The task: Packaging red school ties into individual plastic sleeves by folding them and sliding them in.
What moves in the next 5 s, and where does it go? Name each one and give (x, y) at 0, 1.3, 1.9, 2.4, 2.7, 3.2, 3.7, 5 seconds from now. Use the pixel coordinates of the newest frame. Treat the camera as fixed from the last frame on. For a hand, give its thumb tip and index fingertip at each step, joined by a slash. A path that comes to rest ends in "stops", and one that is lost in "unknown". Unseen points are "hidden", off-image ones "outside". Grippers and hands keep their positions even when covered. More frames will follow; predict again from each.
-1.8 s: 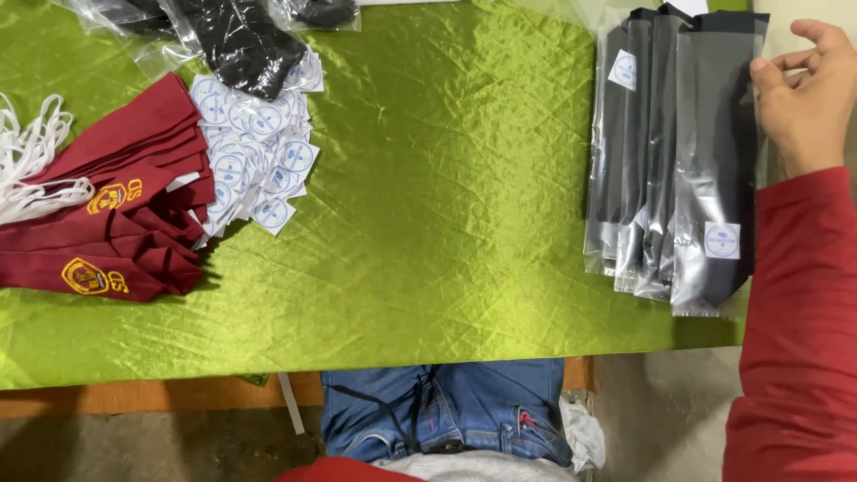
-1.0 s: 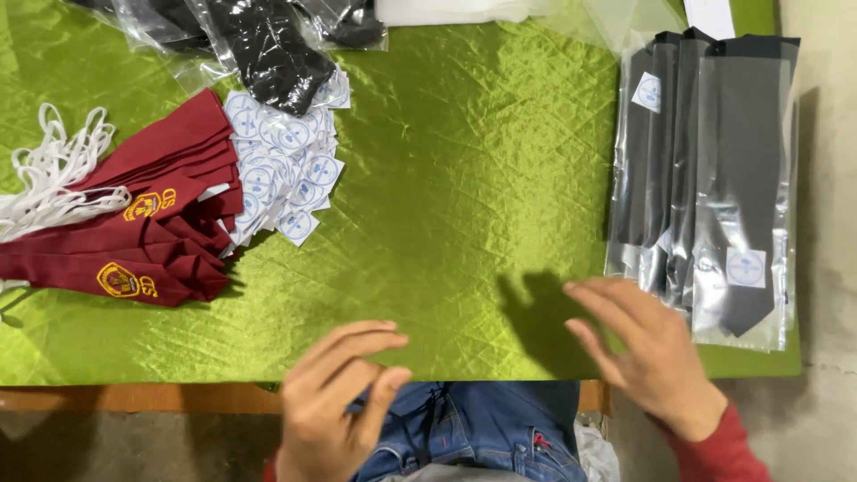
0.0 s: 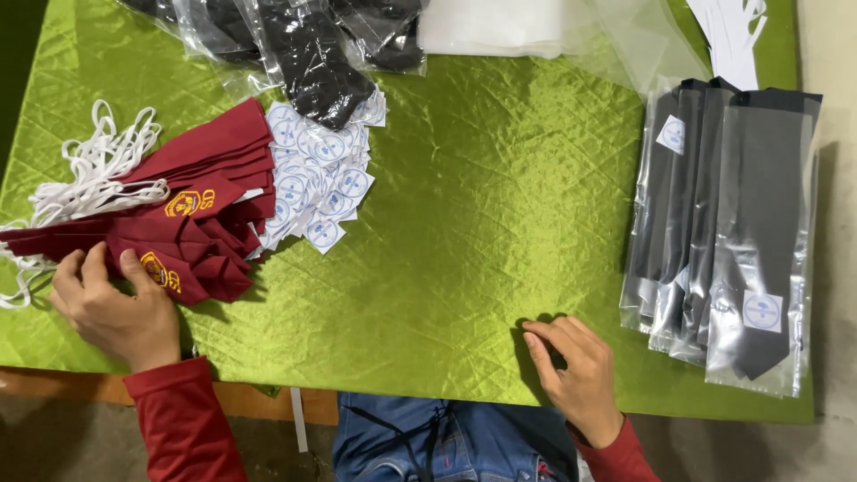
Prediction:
red school tie with yellow SD emblem and white elastic loop: (118, 254) hidden (424, 164) (448, 166) (455, 178) (451, 174) (468, 171) (455, 183)
right hand: (526, 336)/(526, 327) (529, 323)/(526, 309) (549, 242)/(543, 231) (623, 173)/(615, 156) (601, 187)/(596, 157) (554, 194)/(557, 194) (583, 186)/(577, 186) (587, 195)/(573, 179)

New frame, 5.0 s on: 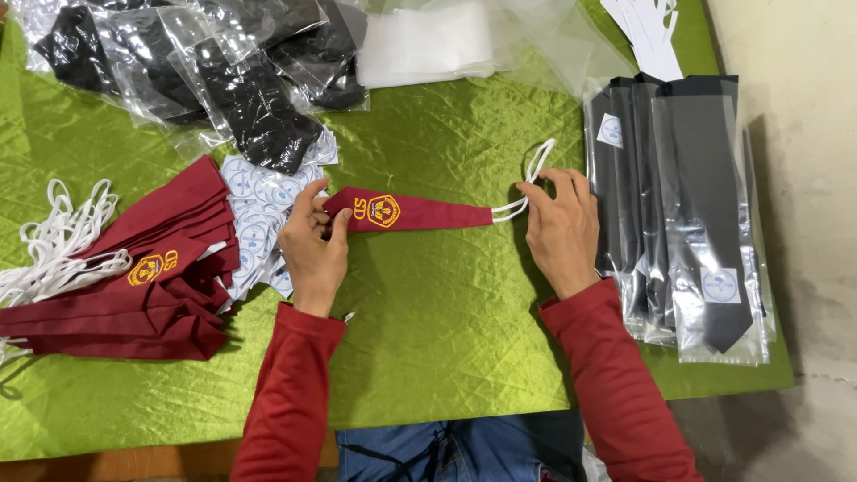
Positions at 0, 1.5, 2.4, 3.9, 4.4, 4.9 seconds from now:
red school tie with yellow SD emblem and white elastic loop: (406, 213) (440, 242) (448, 203) (448, 200) (447, 204) (450, 196)
left hand: (340, 212)/(323, 183) (437, 221)/(443, 201) (344, 197)/(333, 178) (231, 205)/(220, 200) (231, 188)/(220, 180) (224, 196)/(223, 187)
right hand: (539, 203)/(523, 190) (448, 255)/(447, 212) (512, 190)/(524, 172) (518, 188)/(523, 179) (514, 191)/(517, 177) (526, 187)/(524, 187)

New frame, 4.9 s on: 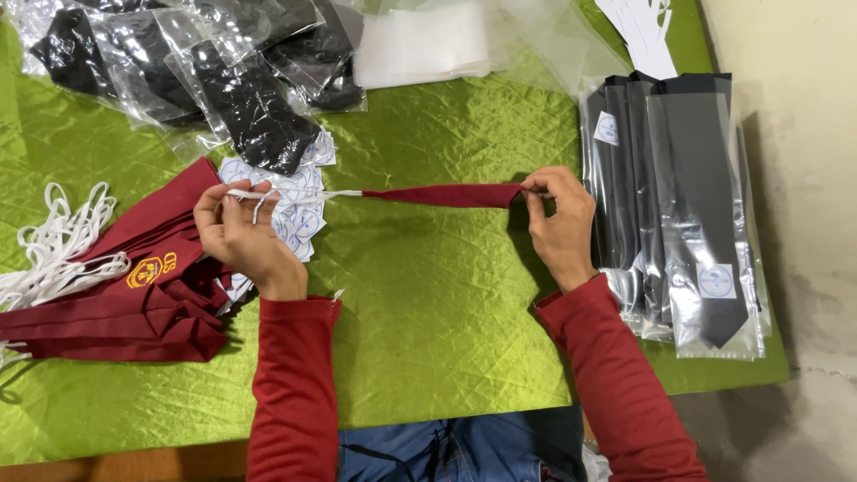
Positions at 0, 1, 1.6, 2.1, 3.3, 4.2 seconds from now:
left hand: (223, 198)/(222, 189) (248, 205)/(231, 182) (236, 211)/(224, 193) (263, 187)/(247, 165) (228, 194)/(229, 183) (425, 190)/(430, 182)
right hand: (524, 185)/(522, 185) (507, 209)/(491, 205) (510, 207)/(494, 205) (501, 197)/(507, 171) (527, 202)/(509, 198) (465, 215)/(453, 194)

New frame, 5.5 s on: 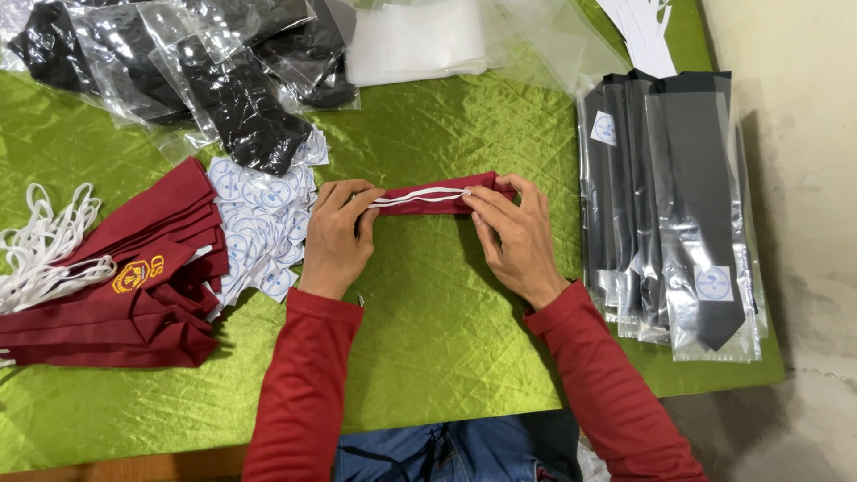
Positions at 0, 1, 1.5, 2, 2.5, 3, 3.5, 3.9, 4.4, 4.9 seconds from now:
red school tie with yellow SD emblem and white elastic loop: (435, 197) (434, 199) (432, 198) (430, 198) (432, 197) (440, 196) (443, 195) (443, 195) (441, 195) (479, 195)
left hand: (371, 208)/(379, 195) (375, 213)/(390, 210) (373, 214)/(384, 200) (366, 214)/(367, 199) (363, 216)/(367, 200) (367, 199)/(367, 192) (285, 187)/(298, 169) (291, 185)/(302, 167) (376, 230)/(385, 197) (393, 226)/(415, 209)
right hand: (474, 213)/(465, 200) (439, 227)/(429, 189) (459, 218)/(459, 193) (466, 217)/(460, 195) (474, 216)/(464, 194) (520, 191)/(505, 161) (566, 173)/(562, 145) (563, 171)/(555, 147) (478, 230)/(484, 186) (419, 242)/(421, 208)

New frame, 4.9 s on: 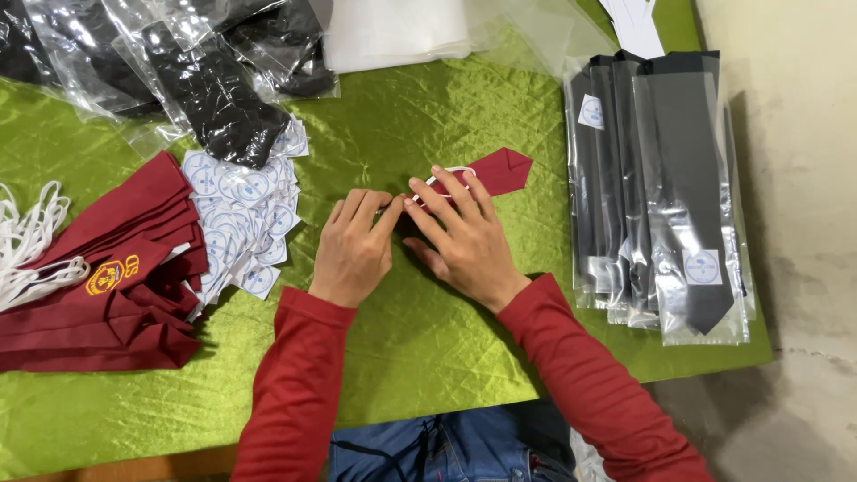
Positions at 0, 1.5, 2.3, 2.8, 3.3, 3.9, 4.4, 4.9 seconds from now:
red school tie with yellow SD emblem and white elastic loop: (466, 185) (447, 227) (427, 229) (455, 222) (430, 237) (417, 239) (417, 241) (427, 241)
left hand: (379, 218)/(400, 201) (436, 233)/(438, 238) (447, 244)/(460, 226) (445, 239)/(465, 231) (432, 260)/(441, 249) (401, 298)/(384, 275) (436, 318)/(415, 278) (450, 309)/(410, 256)
right hand: (405, 234)/(406, 199) (435, 194)/(434, 192) (401, 201)/(414, 205) (444, 115)/(451, 133) (419, 145)/(430, 156) (412, 152)/(435, 165) (441, 173)/(439, 168) (452, 248)/(447, 224)

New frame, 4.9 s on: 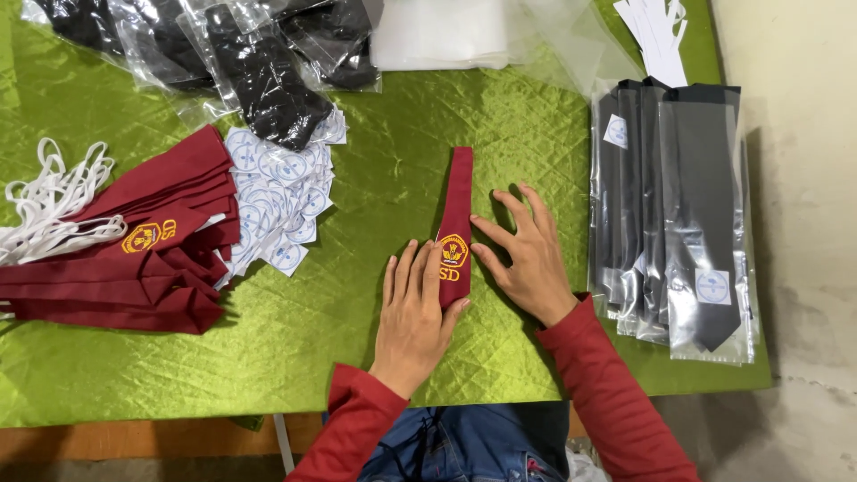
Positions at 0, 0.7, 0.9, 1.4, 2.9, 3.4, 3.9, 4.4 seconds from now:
left hand: (469, 300)/(437, 244) (486, 334)/(463, 280) (483, 334)/(462, 277) (488, 334)/(462, 280) (447, 285)/(437, 243) (411, 300)/(429, 260) (425, 273)/(433, 234) (445, 272)/(453, 235)
right hand: (475, 242)/(472, 219) (476, 280)/(463, 243) (455, 310)/(441, 257) (446, 227)/(435, 183) (491, 244)/(476, 238) (498, 245)/(473, 236) (499, 240)/(476, 235) (490, 247)/(470, 234)

